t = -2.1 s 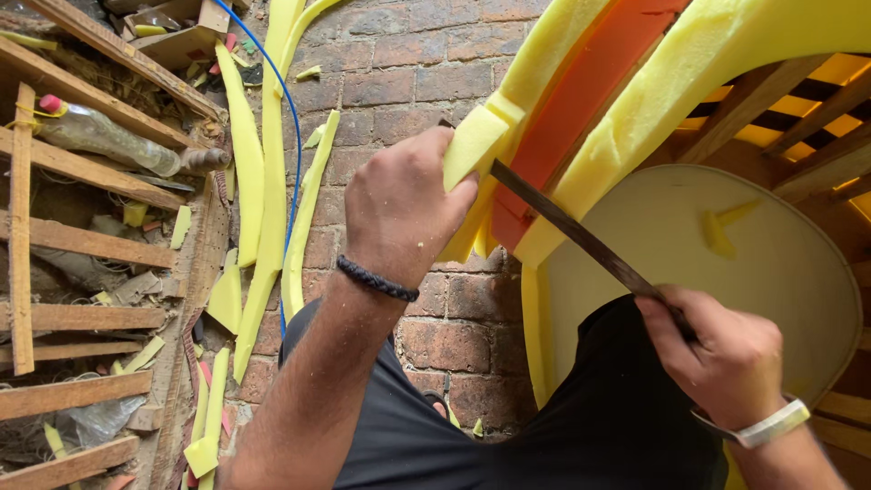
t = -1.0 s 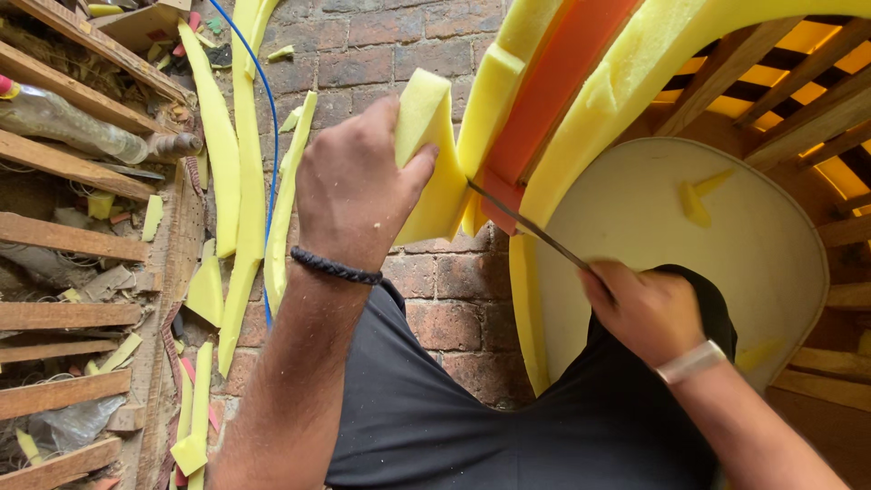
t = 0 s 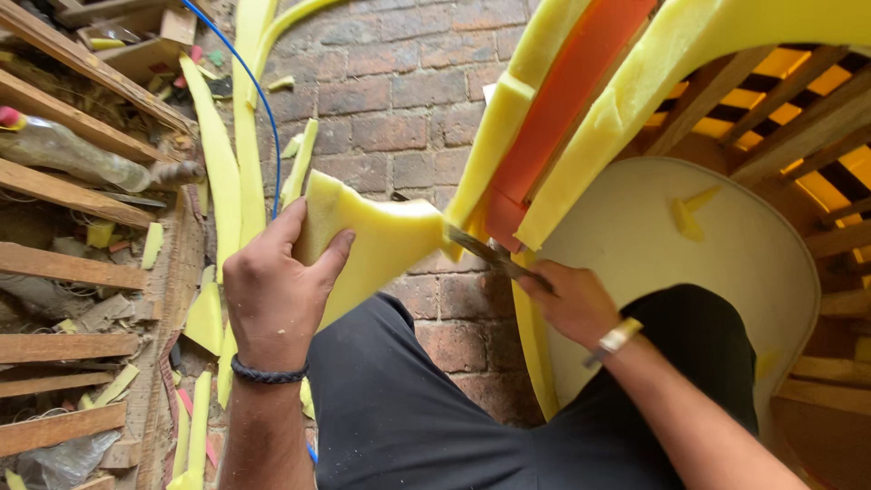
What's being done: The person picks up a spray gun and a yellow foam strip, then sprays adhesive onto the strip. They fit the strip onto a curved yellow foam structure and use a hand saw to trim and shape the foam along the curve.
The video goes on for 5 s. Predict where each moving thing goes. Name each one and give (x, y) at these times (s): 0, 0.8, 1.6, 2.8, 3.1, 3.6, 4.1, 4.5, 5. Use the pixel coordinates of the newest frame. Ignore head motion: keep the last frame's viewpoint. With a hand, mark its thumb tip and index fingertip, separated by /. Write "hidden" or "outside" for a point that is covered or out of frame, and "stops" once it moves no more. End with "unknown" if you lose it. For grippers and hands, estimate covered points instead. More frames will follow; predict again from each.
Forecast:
long metal saw blade: (490, 256) (519, 151) (673, 177) (597, 99) (570, 61) (548, 116) (568, 152) (560, 157) (521, 95)
wide yellow foam wedge: (365, 242) (92, 282) stops
small yellow foam chunk: hidden hidden hidden hidden hidden (495, 100) (496, 99) (495, 95) (496, 72)
left hand: (349, 233)/(312, 197) (550, 228)/(467, 170) (515, 153)/(477, 100) (525, 108)/(506, 76) (520, 96)/(508, 71) (499, 90)/(495, 81) (495, 88)/(494, 80) stops
right hand: (527, 282)/(536, 281) (551, 206)/(576, 196) (611, 194)/(634, 182) (644, 240)/(643, 223) (603, 194)/(624, 160) (573, 243)/(571, 238) (592, 234)/(589, 232) (591, 241)/(580, 244) (590, 214)/(587, 223)

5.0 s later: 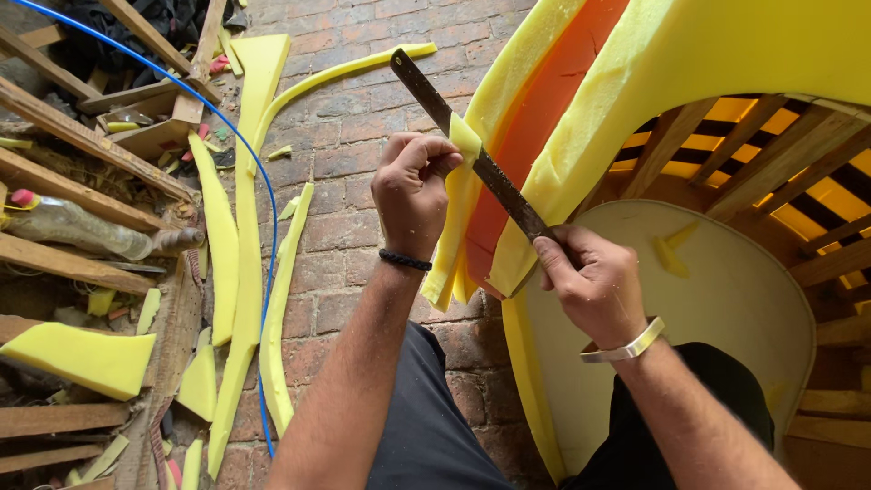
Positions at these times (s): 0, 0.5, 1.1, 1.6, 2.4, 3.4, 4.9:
long metal saw blade: (480, 161) (519, 220) (698, 165) (559, 91) (563, 95) (404, 225) (620, 215)
small yellow foam chunk: (464, 139) (455, 164) (351, 179) (361, 182) stops
left hand: (452, 154)/(451, 148) (453, 172)/(443, 163) (354, 220)/(309, 207) (472, 195)/(468, 142) (540, 254)/(447, 215) (480, 211)/(469, 191) (459, 203)/(448, 187)
right hand: (554, 263)/(553, 271) (570, 280)/(573, 272) (645, 291)/(646, 279) (528, 205)/(552, 196) (523, 193)/(559, 189) (501, 157)/(458, 142) (572, 312)/(574, 310)

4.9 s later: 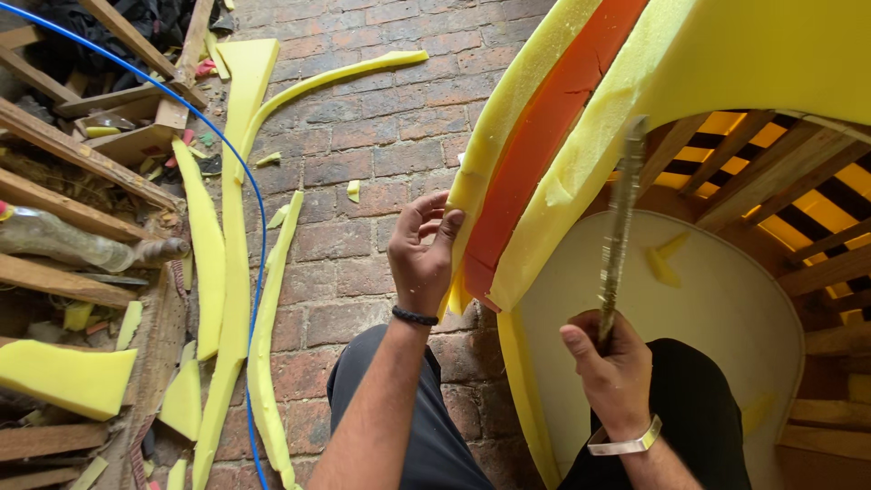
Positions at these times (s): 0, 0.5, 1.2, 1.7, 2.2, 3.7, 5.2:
long metal saw blade: (621, 229) (605, 195) (718, 284) outside (300, 428) (389, 293) (387, 244)
left hand: (458, 216)/(446, 199) (450, 220)/(445, 206) (598, 170)/(654, 119) (547, 266)/(563, 268) (464, 350)/(492, 362) (447, 325)/(478, 335) (430, 355)/(451, 346)
right hand: (572, 327)/(574, 324) (581, 322)/(582, 307) (619, 390)/(617, 379) outside (262, 385)/(276, 378) (376, 243)/(394, 242) (388, 203)/(416, 206)

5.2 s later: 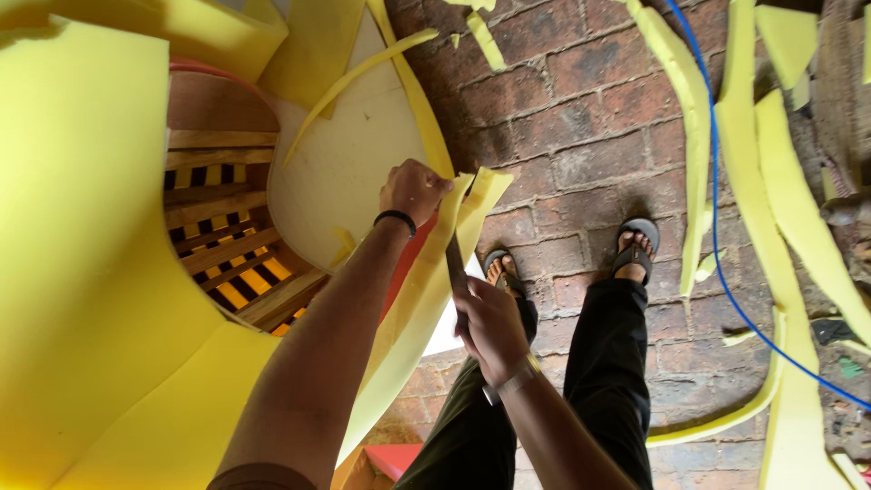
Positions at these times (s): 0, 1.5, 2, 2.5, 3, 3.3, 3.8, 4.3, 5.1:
long metal saw blade: (456, 265) (469, 159) (490, 190) (454, 175) (420, 161) (426, 192) (369, 229) (355, 253) (350, 253)
short yellow foam sliver: (452, 191) (370, 179) stops
left hand: (449, 186)/(437, 195) (456, 240)/(413, 192) (440, 249)/(416, 198) (443, 242)/(427, 208) (456, 231)/(424, 201) (448, 276)/(378, 229) (417, 242)/(409, 234) (359, 286)/(348, 276) (396, 268)/(375, 260)
right hand: (451, 296)/(440, 296) (434, 217)/(447, 196) (462, 209)/(468, 200) (436, 213)/(440, 185) (439, 216)/(430, 199) (448, 250)/(436, 210) (423, 252)/(412, 232) (404, 259)/(380, 231) (405, 248)/(386, 228)

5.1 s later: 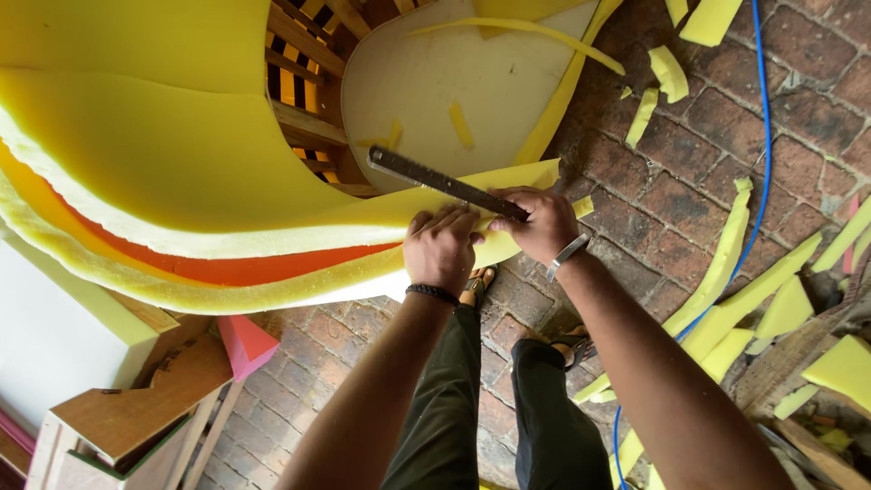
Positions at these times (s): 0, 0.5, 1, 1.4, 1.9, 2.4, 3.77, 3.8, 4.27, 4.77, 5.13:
long metal saw blade: (446, 184) (337, 181) (382, 132) (369, 174) (428, 112) (313, 103) (138, 218) (140, 218) (243, 204) (286, 215) (317, 201)
long yellow foam strip: hidden hidden hidden hidden hidden hidden (276, 223) (277, 223) (289, 220) (269, 230) (293, 231)
left hand: (483, 234)/(477, 214) (374, 283)/(343, 201) (389, 261)/(361, 211) (387, 275)/(366, 226) (406, 274)/(364, 229) (358, 231)/(344, 226) (187, 259)/(199, 264) (187, 259)/(198, 264) (190, 261)/(200, 266) (180, 275)/(187, 278) (193, 287)/(205, 286)
right hand: (490, 223)/(493, 196) (400, 231)/(400, 186) (408, 213)/(408, 195) (414, 233)/(415, 211) (473, 203)/(473, 186) (398, 115)/(397, 122) (256, 195)/(221, 186) (255, 193)/(220, 186) (292, 187)/(254, 181) (351, 179)/(320, 179) (378, 169)/(344, 171)

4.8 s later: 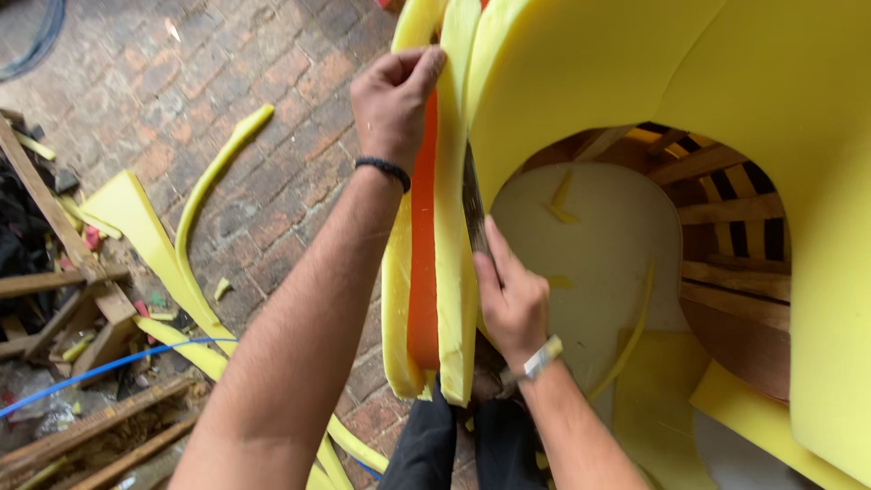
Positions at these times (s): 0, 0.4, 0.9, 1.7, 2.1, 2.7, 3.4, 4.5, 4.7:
long metal saw blade: (472, 191) (470, 243) (478, 342) (565, 281) (478, 144) (477, 137) (494, 61) (464, 60) (380, 60)
long yellow foam strip: (453, 191) (449, 204) (351, 230) (220, 264) (369, 288) (373, 315) hidden hidden hidden
left hand: (435, 57)/(434, 55) (422, 58)/(421, 69) unknown
right hand: (484, 275)/(496, 242) (479, 319)/(489, 286) (481, 374)/(490, 345) (557, 396)/(554, 392) (468, 246)/(488, 241) (468, 256)/(475, 246) (472, 185)/(489, 184) (478, 183)/(471, 187) (450, 175)/(451, 188)

